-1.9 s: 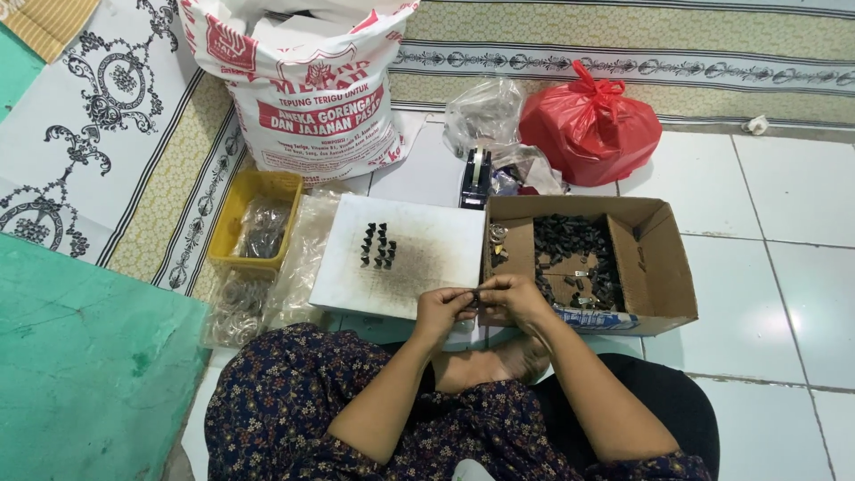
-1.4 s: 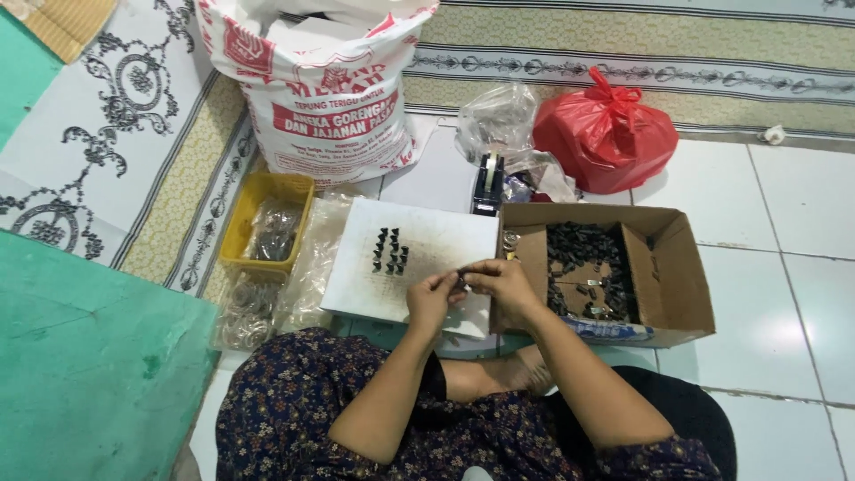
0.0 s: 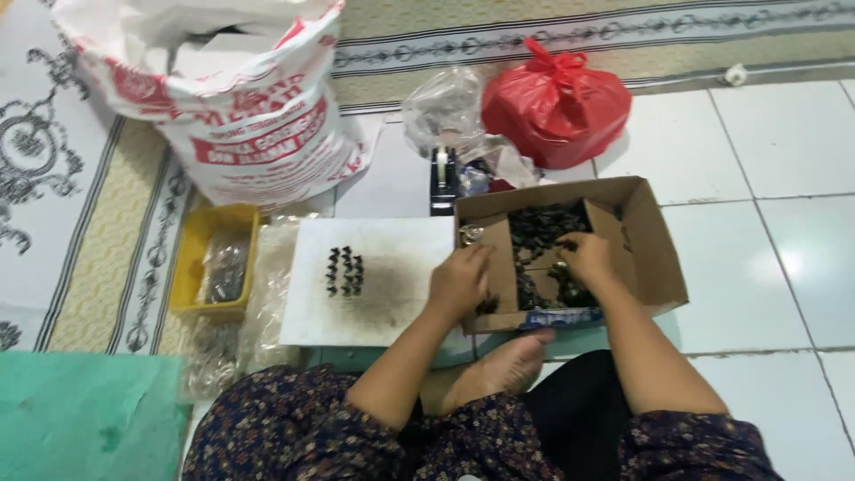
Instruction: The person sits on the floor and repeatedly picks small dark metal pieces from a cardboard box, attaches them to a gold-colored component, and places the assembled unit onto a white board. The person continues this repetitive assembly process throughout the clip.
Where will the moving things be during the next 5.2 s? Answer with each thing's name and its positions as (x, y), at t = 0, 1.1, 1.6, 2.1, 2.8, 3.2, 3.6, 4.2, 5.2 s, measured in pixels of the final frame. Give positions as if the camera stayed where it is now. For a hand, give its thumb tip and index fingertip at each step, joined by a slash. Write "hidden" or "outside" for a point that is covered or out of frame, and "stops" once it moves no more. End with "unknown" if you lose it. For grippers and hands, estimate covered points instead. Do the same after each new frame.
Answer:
small dark metal piece: hidden hidden (517, 261) (494, 283) (453, 308) (455, 315) (451, 318) (384, 267) (362, 249)
left hand: (486, 267)/(490, 251) (524, 256)/(524, 256) (516, 270)/(513, 264) (500, 292)/(492, 283) (451, 314)/(448, 306) (451, 323)/(447, 313) (447, 323)/(444, 315) (372, 276)/(372, 266) (395, 268)/(404, 240)
right hand: (562, 248)/(558, 239) (539, 255)/(534, 250) (523, 258)/(525, 257) (529, 252)/(525, 249) (454, 304)/(455, 306) (457, 320)/(456, 314) (447, 325)/(451, 320) (387, 273)/(389, 259) (476, 219)/(472, 205)

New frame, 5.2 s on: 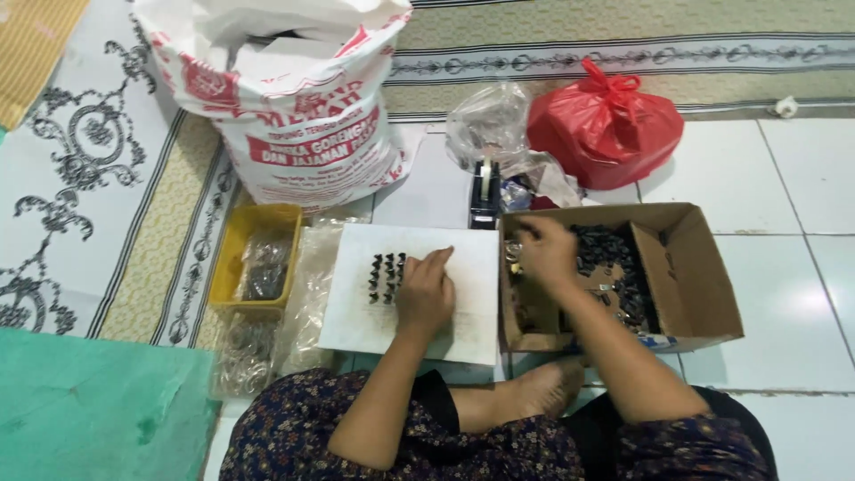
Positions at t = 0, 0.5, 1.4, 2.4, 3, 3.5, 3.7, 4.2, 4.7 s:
small dark metal piece: hidden hidden (587, 281) (608, 266) (598, 289) (529, 302) (506, 312) (497, 320) (492, 320)
left hand: (441, 277)/(453, 250) (574, 273)/(587, 242) (588, 288)/(582, 276) (612, 269)/(606, 263) (619, 308)/(602, 294) (540, 317)/(529, 303) (518, 327)/(507, 317) (497, 331)/(496, 325) (492, 330)/(488, 323)
right hand: (522, 234)/(519, 220) (600, 255)/(595, 226) (610, 298)/(614, 279) (617, 269)/(616, 260) (621, 268)/(610, 260) (555, 287)/(552, 278) (517, 308)/(516, 300) (505, 317)/(505, 319) (499, 333)/(497, 321)

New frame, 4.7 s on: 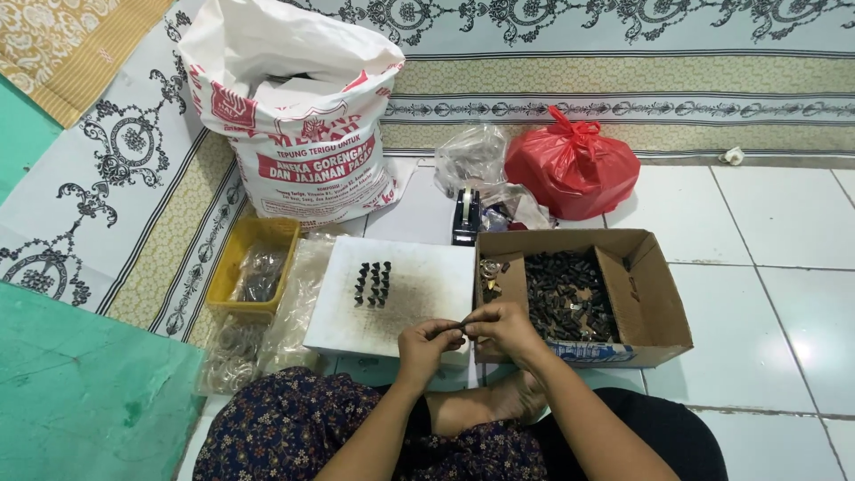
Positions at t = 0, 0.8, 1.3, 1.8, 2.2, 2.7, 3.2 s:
small dark metal piece: (462, 325) (456, 333) (409, 307) (394, 304) stops
left hand: (461, 331)/(458, 325) (449, 330)/(449, 323) (400, 310)/(399, 305) (386, 314)/(386, 303) (453, 312)/(459, 305) (544, 320)/(545, 318) (556, 297)/(546, 288)
right hand: (465, 332)/(465, 322) (456, 335)/(455, 330) (407, 308)/(410, 303) (395, 303)/(393, 297) (505, 273)/(500, 262) (562, 310)/(560, 303) (552, 292)/(552, 281)

